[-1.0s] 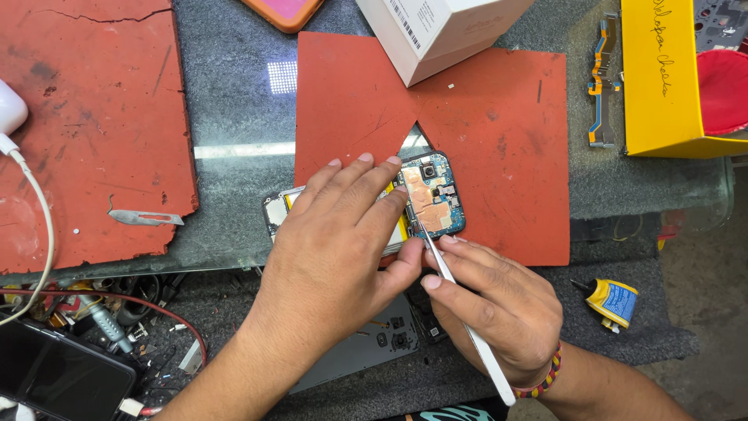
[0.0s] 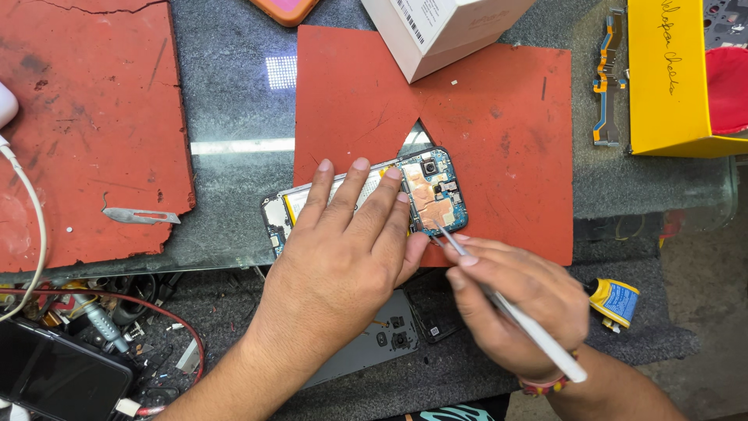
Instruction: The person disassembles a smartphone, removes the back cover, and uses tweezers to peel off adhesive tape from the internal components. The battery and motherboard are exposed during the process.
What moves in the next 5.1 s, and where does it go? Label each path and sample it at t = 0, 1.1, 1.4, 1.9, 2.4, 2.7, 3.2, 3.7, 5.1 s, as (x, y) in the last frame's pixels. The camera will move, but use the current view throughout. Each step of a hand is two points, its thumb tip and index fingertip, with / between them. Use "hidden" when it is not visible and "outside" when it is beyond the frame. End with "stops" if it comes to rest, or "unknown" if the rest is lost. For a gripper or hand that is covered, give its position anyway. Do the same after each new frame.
long metal tweezers: (512, 309) (578, 237) (590, 208) (544, 181) (523, 304) (525, 301) (466, 326) (469, 327) (479, 327)
left hand: (423, 245)/(398, 201) (421, 244)/(401, 202) (421, 245)/(404, 202) (419, 258)/(418, 198) (403, 259)/(408, 203) (405, 261)/(410, 202) (412, 257)/(410, 204) (418, 257)/(408, 207) (415, 262)/(408, 218)
right hand: (457, 269)/(470, 256) (526, 224)/(550, 202) (542, 203)/(567, 179) (503, 189)/(522, 162) (460, 277)/(494, 253) (462, 274)/(497, 249) (441, 316)/(428, 301) (434, 308)/(432, 293) (436, 304)/(439, 289)

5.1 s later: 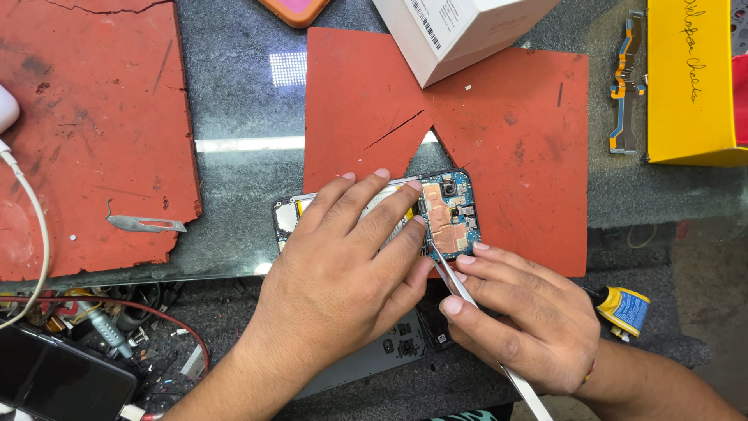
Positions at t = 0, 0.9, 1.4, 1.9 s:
long metal tweezers: (489, 337) (511, 337) (548, 170) (488, 177)
right hand: (444, 312)/(449, 298) (459, 302)/(477, 286) (514, 195)/(502, 190) (476, 190)/(466, 166)

